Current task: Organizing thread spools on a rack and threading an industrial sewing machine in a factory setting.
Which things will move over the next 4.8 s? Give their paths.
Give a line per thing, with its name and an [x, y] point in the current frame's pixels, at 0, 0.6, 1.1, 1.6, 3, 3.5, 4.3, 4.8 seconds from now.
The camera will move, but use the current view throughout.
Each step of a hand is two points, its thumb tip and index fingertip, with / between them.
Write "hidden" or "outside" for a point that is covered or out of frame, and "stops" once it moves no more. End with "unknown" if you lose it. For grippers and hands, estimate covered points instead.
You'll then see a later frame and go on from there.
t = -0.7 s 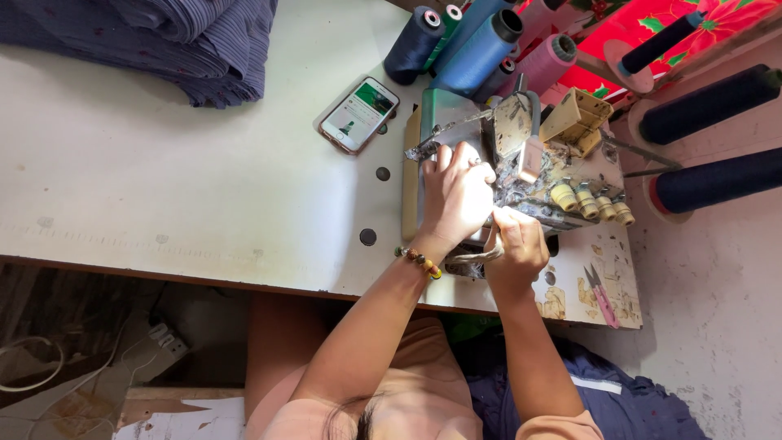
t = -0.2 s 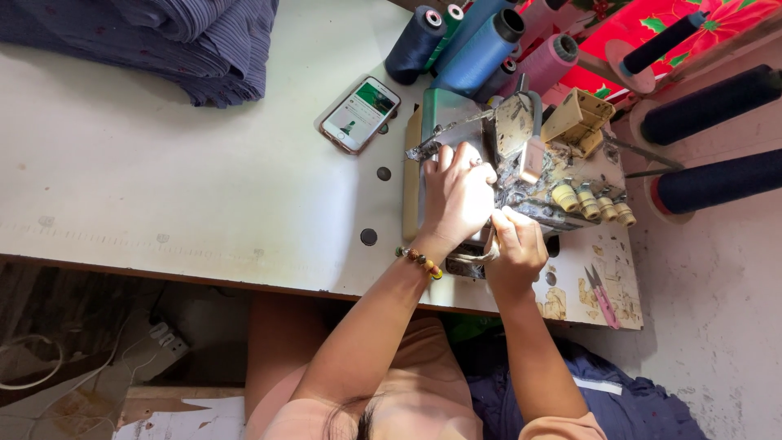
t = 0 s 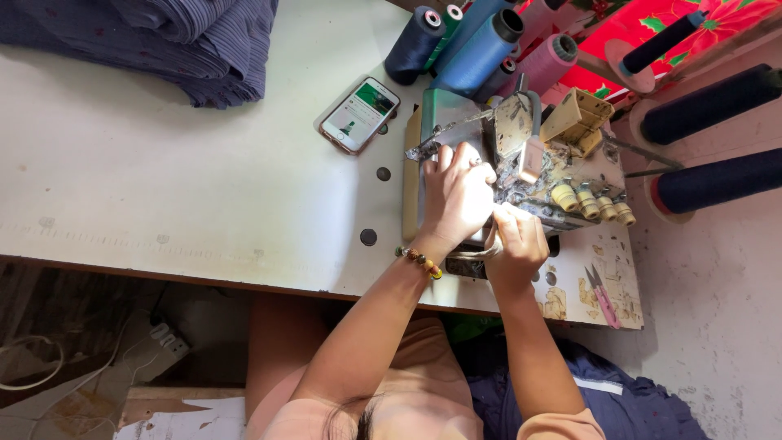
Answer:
black tweezers with beige cord loop: [494, 236] [495, 239] [508, 278] [515, 296] [580, 291] [558, 299] [551, 291] [504, 276]
left hand: [480, 183]/[487, 189] [479, 182]/[489, 186] [476, 180]/[486, 182] [497, 206]/[497, 203] [496, 238]/[482, 241] [504, 202]/[491, 209] [490, 270]/[486, 265] [479, 238]/[466, 235]
right hand: [498, 207]/[492, 212] [501, 217]/[493, 223] [492, 252]/[492, 262] [490, 274]/[503, 283] [575, 280]/[573, 285] [551, 286]/[551, 288] [538, 278]/[550, 280] [497, 241]/[495, 243]

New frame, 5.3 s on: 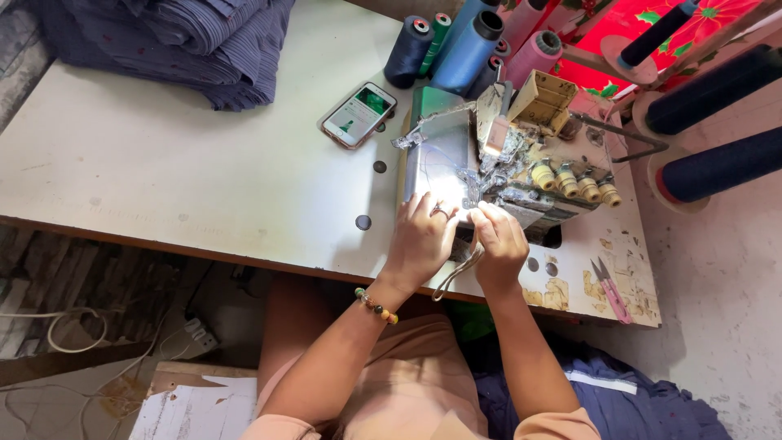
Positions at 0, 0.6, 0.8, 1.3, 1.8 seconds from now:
black tweezers with beige cord loop: [478, 246] [507, 261] [555, 262] [448, 216] [376, 161]
left hand: [459, 214]/[448, 210] [471, 234]/[463, 232] [472, 251]/[450, 259] [445, 213]/[445, 232] [445, 171]/[441, 171]
right hand: [473, 211]/[472, 215] [487, 244]/[495, 250] [543, 256]/[548, 261] [449, 268]/[461, 254] [446, 261]/[455, 252]

